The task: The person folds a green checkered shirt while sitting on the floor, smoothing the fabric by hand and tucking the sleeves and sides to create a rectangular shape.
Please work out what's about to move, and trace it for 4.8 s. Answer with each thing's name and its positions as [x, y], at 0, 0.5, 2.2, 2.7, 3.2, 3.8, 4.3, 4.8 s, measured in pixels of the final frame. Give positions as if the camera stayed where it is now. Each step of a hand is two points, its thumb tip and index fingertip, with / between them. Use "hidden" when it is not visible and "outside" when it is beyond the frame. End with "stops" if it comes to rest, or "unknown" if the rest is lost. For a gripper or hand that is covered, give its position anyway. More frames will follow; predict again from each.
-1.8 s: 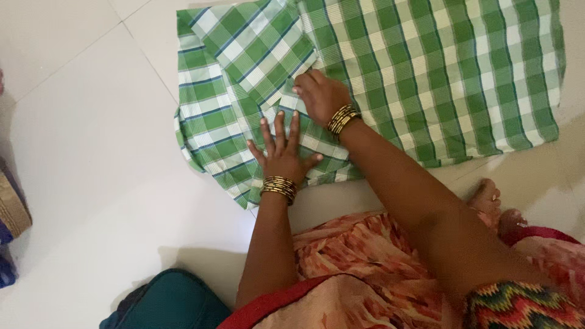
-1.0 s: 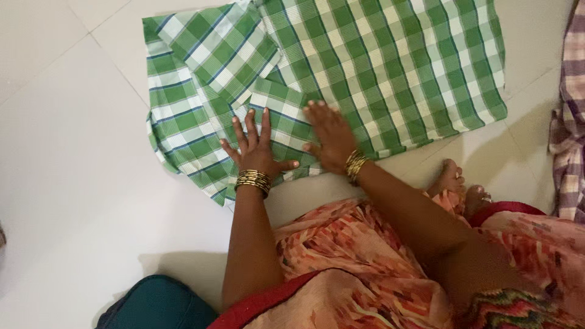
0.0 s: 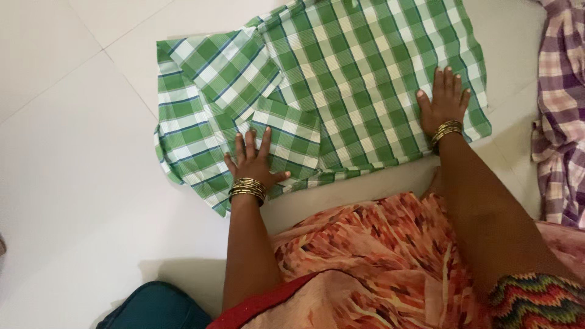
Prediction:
left hand: [291, 178]/[268, 129] [283, 165]/[267, 133] [274, 122]/[246, 103] [273, 113]/[245, 97] [272, 120]/[244, 98] [284, 136]/[254, 105] [308, 161]/[283, 118] [306, 159]/[280, 115]
right hand: [420, 91]/[441, 69] [423, 95]/[443, 72] [328, 55]/[336, 4] unknown

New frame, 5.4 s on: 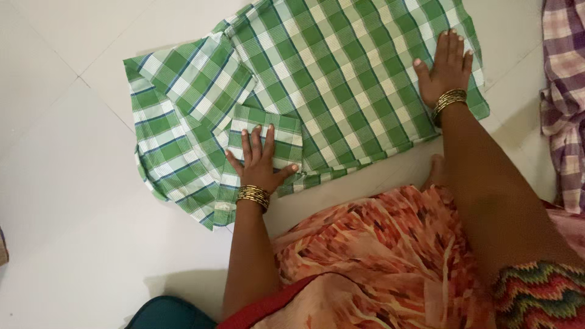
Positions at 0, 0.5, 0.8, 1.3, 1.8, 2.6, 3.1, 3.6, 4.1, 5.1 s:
left hand: [301, 170]/[272, 128] [295, 167]/[267, 126] [299, 173]/[268, 127] [298, 177]/[267, 127] [298, 176]/[269, 128] [298, 172]/[267, 127] [292, 169]/[273, 129] [268, 145]/[248, 126] [252, 140]/[240, 134] [240, 137]/[234, 137]
right hand: [417, 59]/[447, 32] [411, 54]/[441, 24] [409, 56]/[437, 29] [286, 152]/[288, 108] [424, 63]/[454, 40] [434, 64]/[464, 39] [437, 80]/[465, 55] [444, 82]/[475, 59] [445, 82]/[477, 58] [446, 80]/[480, 56]

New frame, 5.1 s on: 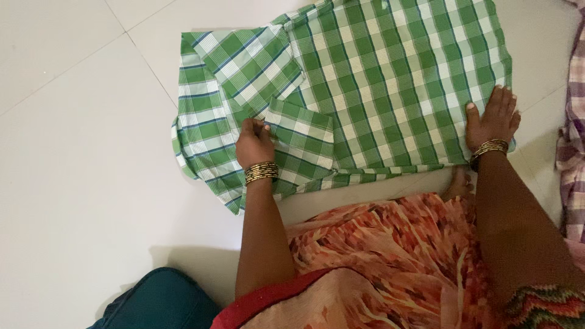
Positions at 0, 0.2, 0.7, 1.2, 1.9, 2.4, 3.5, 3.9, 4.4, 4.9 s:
left hand: [266, 127]/[261, 126] [266, 127]/[260, 121] [284, 133]/[270, 112] [290, 135]/[279, 107] [298, 137]/[283, 103] [323, 164]/[309, 116] [329, 164]/[304, 116] [328, 166]/[305, 113] [328, 167]/[305, 113] [322, 170]/[304, 115]
right hand: [468, 103]/[501, 86] [469, 104]/[500, 87] [467, 104]/[500, 87] [469, 104]/[501, 86] [468, 104]/[500, 86] [467, 103]/[500, 86] [468, 103]/[500, 86] [467, 105]/[498, 89] [466, 104]/[496, 87] [310, 163]/[321, 122]

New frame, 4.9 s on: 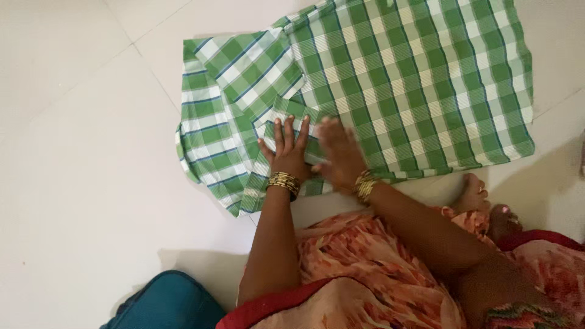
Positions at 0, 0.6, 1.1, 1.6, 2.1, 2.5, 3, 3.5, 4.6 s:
right hand: [313, 165]/[323, 124] [449, 83]/[478, 61] [442, 104]/[473, 83] [442, 94]/[473, 74] [442, 95]/[473, 74] [443, 94]/[475, 74] [442, 95]/[474, 73] [442, 95]/[474, 74] [384, 105]/[392, 89]

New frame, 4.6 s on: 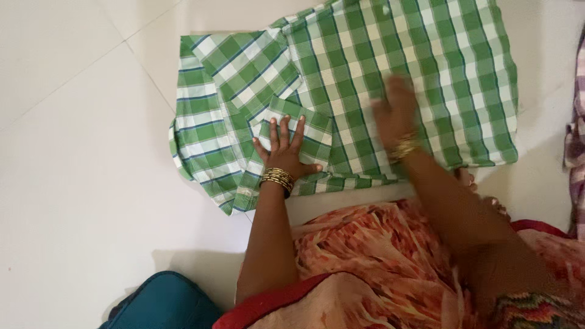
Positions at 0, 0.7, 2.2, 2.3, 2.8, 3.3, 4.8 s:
left hand: [325, 173]/[303, 119] [325, 173]/[303, 118] [321, 176]/[300, 121] [321, 177]/[300, 121] [321, 175]/[300, 119] [320, 177]/[299, 121] [313, 162]/[291, 114]
right hand: [379, 102]/[387, 87] [438, 48]/[458, 24] [428, 69]/[458, 48] [412, 75]/[443, 54] [326, 123]/[345, 84] [409, 72]/[442, 51] [404, 45]/[425, 7]

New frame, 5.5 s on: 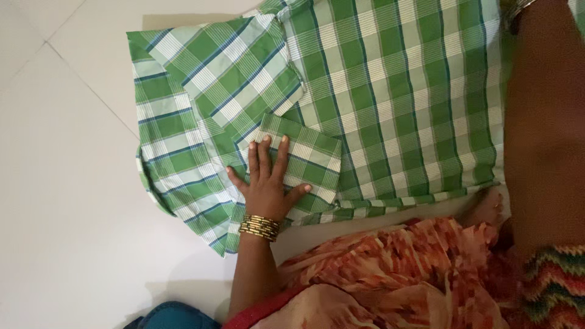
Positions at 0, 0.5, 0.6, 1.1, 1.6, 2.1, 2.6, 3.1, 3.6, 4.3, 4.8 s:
green checkered shirt: [349, 101] [349, 101] [349, 101] [349, 101] [348, 119] [362, 145] [357, 133] [374, 139] [369, 132] stops
left hand: [314, 191]/[286, 141] [310, 196]/[283, 148] [308, 199]/[282, 151] [293, 211]/[280, 192] [291, 220]/[278, 210] [277, 245]/[266, 231] [274, 239]/[264, 227] [260, 218]/[246, 209] [258, 207]/[244, 203] [333, 194]/[330, 175] [324, 196]/[317, 170]

